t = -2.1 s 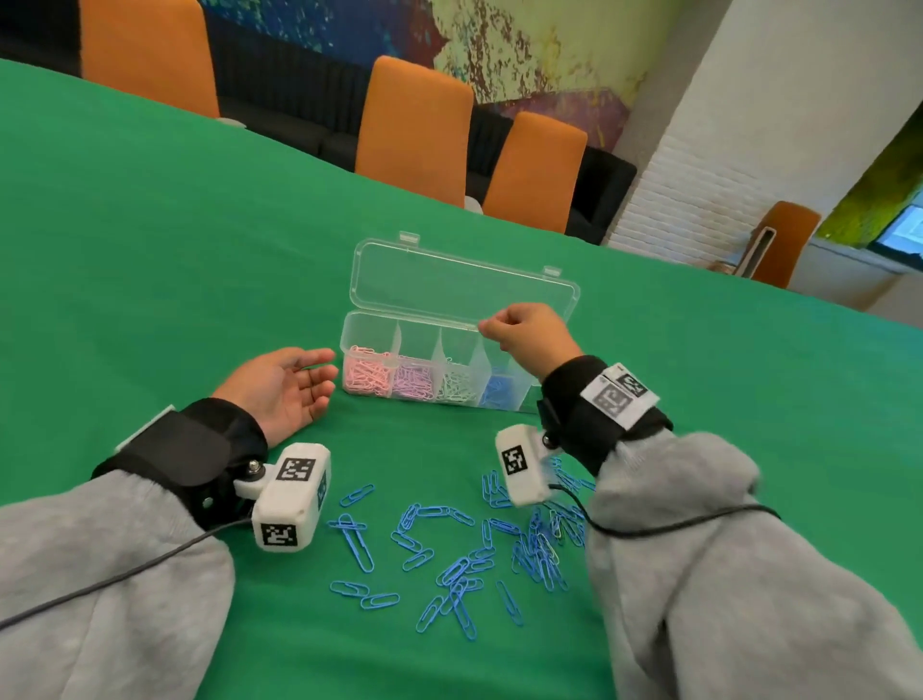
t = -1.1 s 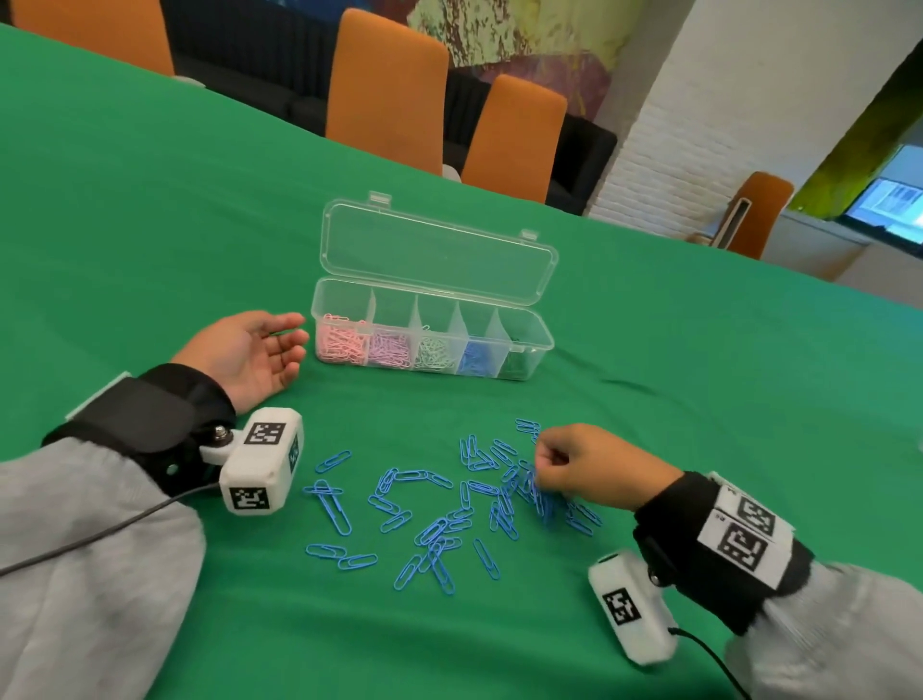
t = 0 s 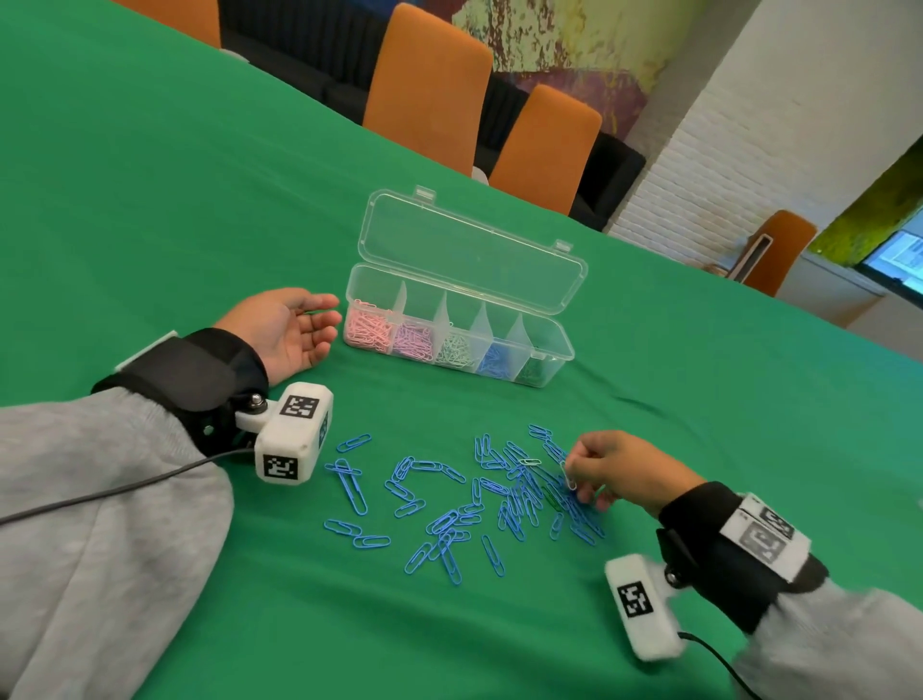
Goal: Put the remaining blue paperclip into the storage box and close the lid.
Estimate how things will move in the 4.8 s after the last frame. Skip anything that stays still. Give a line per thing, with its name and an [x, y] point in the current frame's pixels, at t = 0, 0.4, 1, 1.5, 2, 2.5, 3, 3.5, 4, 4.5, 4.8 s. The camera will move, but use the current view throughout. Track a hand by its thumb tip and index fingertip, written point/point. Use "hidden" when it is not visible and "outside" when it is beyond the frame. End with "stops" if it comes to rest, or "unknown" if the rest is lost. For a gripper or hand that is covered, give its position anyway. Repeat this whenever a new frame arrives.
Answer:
green paperclip: hidden hidden hidden hidden hidden [542, 469] [567, 317] hidden hidden hidden hidden
left hand: [317, 300]/[338, 300] [317, 305]/[337, 302] [320, 308]/[341, 304] [321, 306]/[342, 303] [316, 305]/[338, 304] [318, 307]/[340, 305] [317, 306]/[339, 305] [322, 317]/[343, 319] [352, 497]/[381, 449] [510, 468]/[522, 458] [559, 458]/[562, 431]
right hand: [570, 472]/[573, 475] [549, 429]/[541, 410] [526, 386]/[531, 375] [549, 247]/[523, 252] [566, 520]/[568, 512] [551, 498]/[551, 489] [575, 322]/[583, 322] [652, 391]/[647, 392] [630, 394]/[630, 394] [642, 393]/[645, 395] [649, 394]/[651, 392]

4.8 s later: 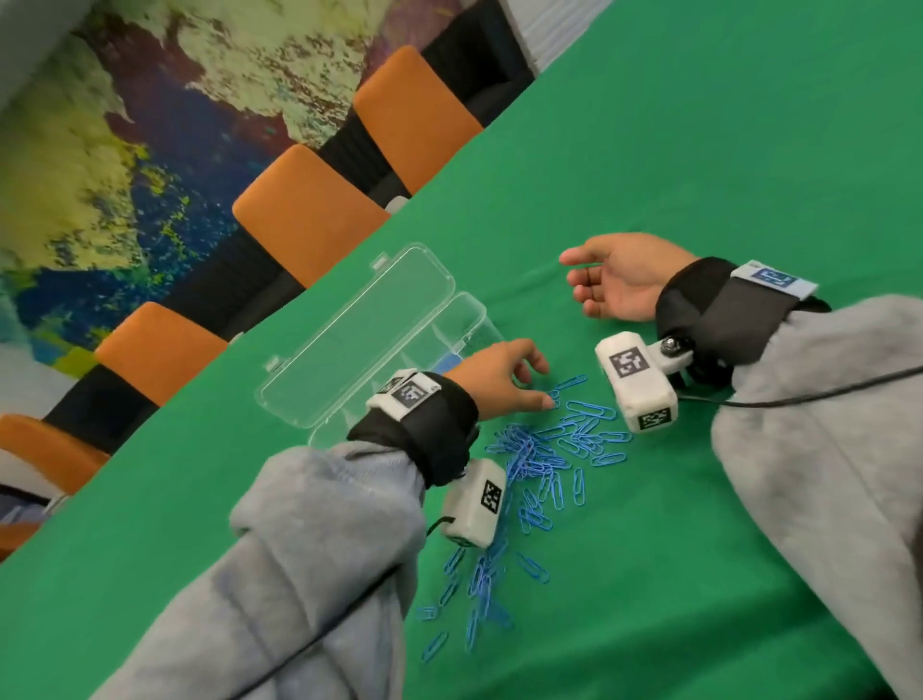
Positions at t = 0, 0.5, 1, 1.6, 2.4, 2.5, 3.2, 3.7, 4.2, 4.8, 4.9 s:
bunch of blue paperclips: [531, 452] [525, 476] [524, 452] [409, 345] hidden hidden hidden hidden hidden hidden hidden
bunch of blue paperclips: hidden hidden [579, 463] [579, 463] [579, 463] [579, 463] [533, 497] [528, 505] [443, 396] [432, 359] hidden
left hand: [552, 403]/[542, 374] [540, 518]/[528, 453] [510, 455]/[526, 447] [403, 348]/[401, 340] [528, 383]/[529, 370] [571, 376]/[560, 363] [555, 532]/[550, 480] [508, 507]/[526, 503] [437, 408]/[443, 397] [409, 343]/[414, 349] [403, 335]/[409, 341]
right hand: [570, 260]/[563, 262] [569, 261]/[560, 266] [562, 262]/[562, 265] [560, 258]/[561, 262] [568, 254]/[563, 259] [581, 244]/[576, 246] [586, 245]/[577, 245] [582, 250]/[572, 251] [581, 250]/[572, 251] stops

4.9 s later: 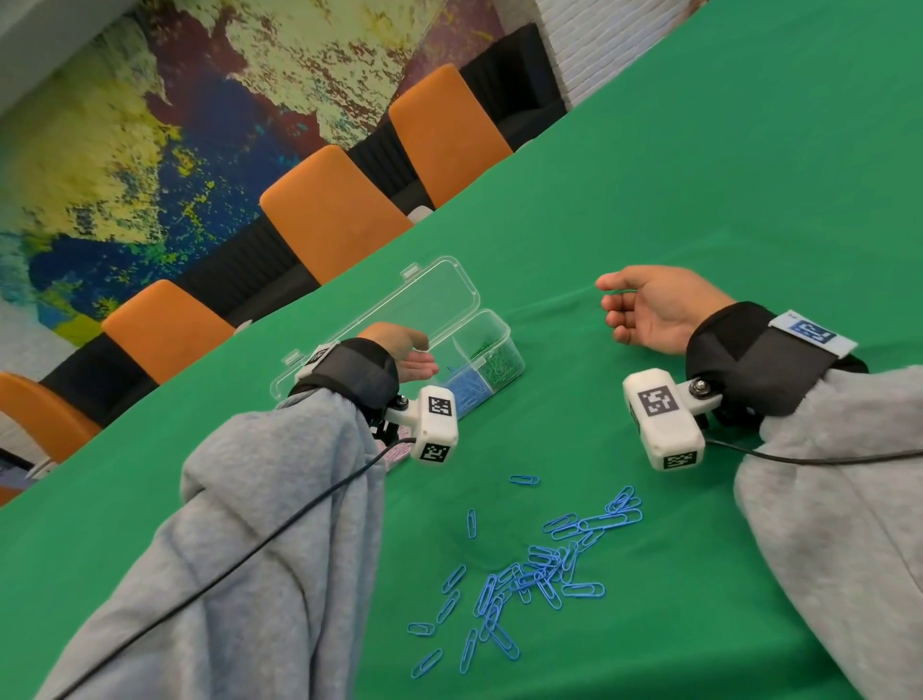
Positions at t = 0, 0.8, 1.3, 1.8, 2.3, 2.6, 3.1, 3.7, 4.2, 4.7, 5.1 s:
left hand: [424, 347]/[428, 353] [373, 404]/[425, 410] [375, 401]/[429, 410] [410, 393]/[424, 400] [417, 391]/[417, 394] [423, 406]/[417, 405] [410, 392]/[408, 404] [398, 386]/[393, 390] [392, 375]/[402, 362] [411, 350]/[410, 345] [436, 433]/[431, 433]

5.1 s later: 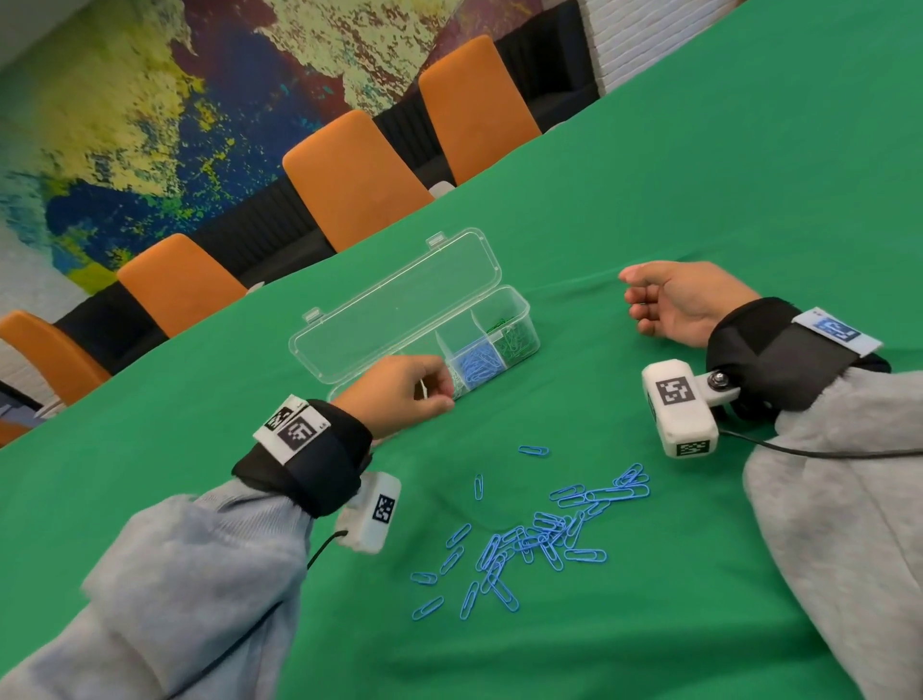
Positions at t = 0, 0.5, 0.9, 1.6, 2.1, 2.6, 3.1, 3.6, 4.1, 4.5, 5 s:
bunch of blue paperclips: [535, 538] [535, 538] [535, 538] [533, 543] [527, 548] [482, 476] [439, 310] [438, 335] hidden hidden hidden
left hand: [450, 400]/[446, 399] [579, 478]/[570, 438] [607, 457]/[588, 427] [521, 527]/[543, 523] [504, 551]/[535, 535] [476, 480]/[493, 479] [438, 314]/[436, 303] [435, 322]/[439, 306] [391, 328]/[415, 321] [407, 366]/[449, 379] [411, 367]/[447, 379]

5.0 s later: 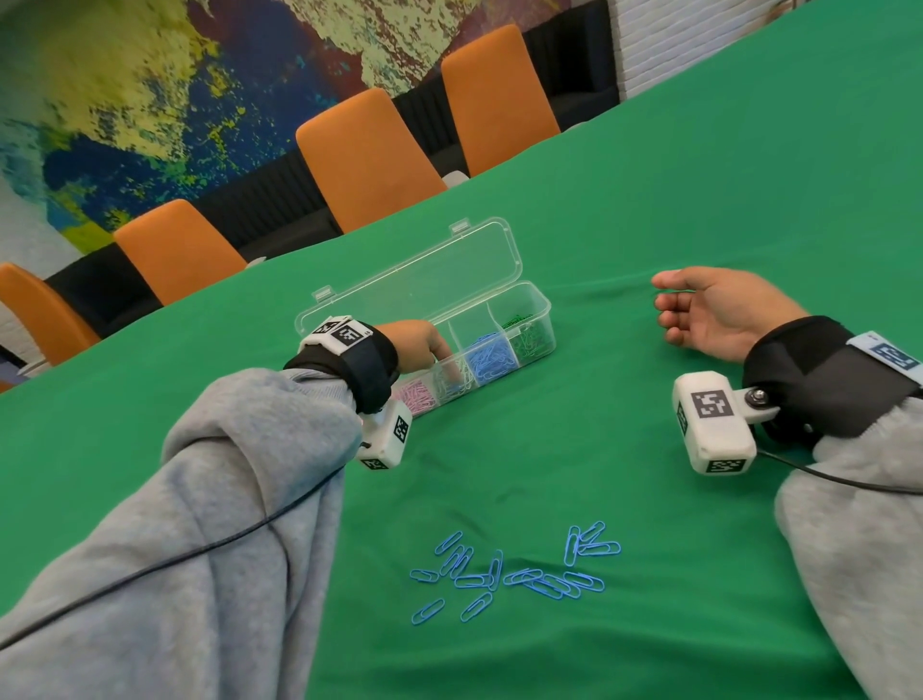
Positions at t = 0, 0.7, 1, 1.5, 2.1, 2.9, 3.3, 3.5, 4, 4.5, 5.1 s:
left hand: [422, 355]/[457, 371] [445, 346]/[447, 367] [453, 382]/[459, 380] [455, 378]/[456, 367] [450, 317]/[448, 313] [436, 350]/[443, 355] [414, 345]/[442, 351] [401, 332]/[437, 332] [405, 336]/[424, 346] [446, 308]/[466, 305] [454, 622]/[465, 550]
right hand: [658, 283]/[656, 283] [658, 281]/[655, 283] [659, 282]/[654, 283] [658, 282]/[654, 281] [658, 282]/[656, 282] [658, 282]/[658, 281] [660, 280]/[657, 281] [659, 280]/[656, 280] [656, 280]/[658, 280] [658, 279]/[657, 281] [644, 298]/[644, 302]

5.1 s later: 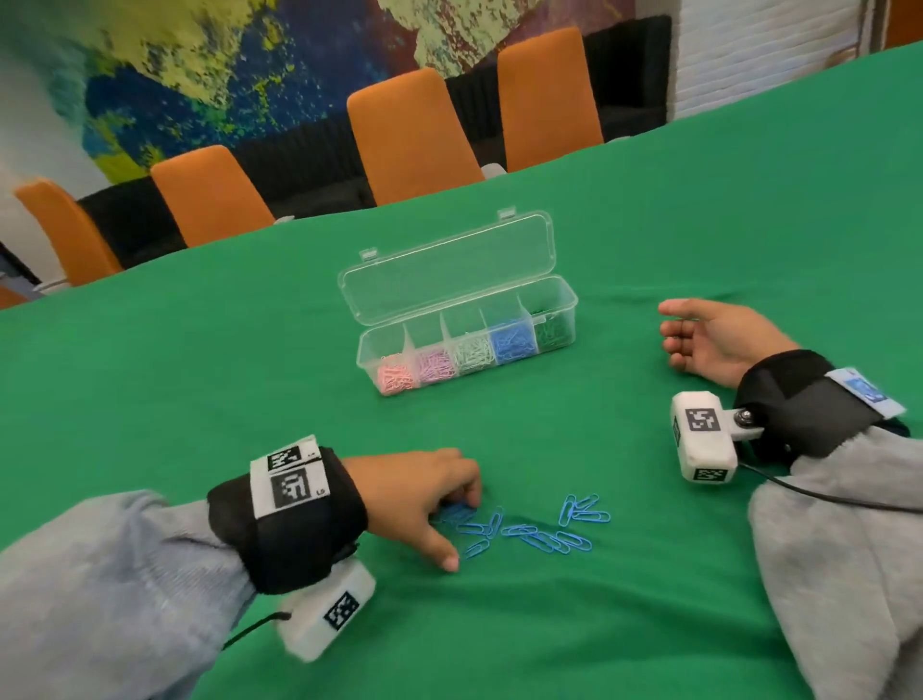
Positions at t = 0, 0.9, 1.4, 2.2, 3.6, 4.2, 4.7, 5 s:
small bunch of blue paperclips: [453, 514] [445, 525] [442, 535] [475, 499] [488, 302] hidden hidden hidden
small bunch of blue paperclips: [583, 509] [567, 537] [591, 538] [575, 528] [496, 299] hidden hidden hidden
left hand: [452, 558]/[469, 502] [414, 535]/[443, 523] [409, 534]/[437, 539] [465, 512]/[474, 489] [478, 308]/[474, 302] [478, 309]/[480, 304] [484, 549]/[473, 503] [483, 549]/[476, 532]
right hand: [666, 306]/[665, 309] [576, 542]/[563, 537] [597, 531]/[583, 532] [592, 538]/[582, 538] [497, 297]/[500, 298] [531, 349]/[525, 341] [633, 565]/[649, 549] [646, 570]/[657, 572]

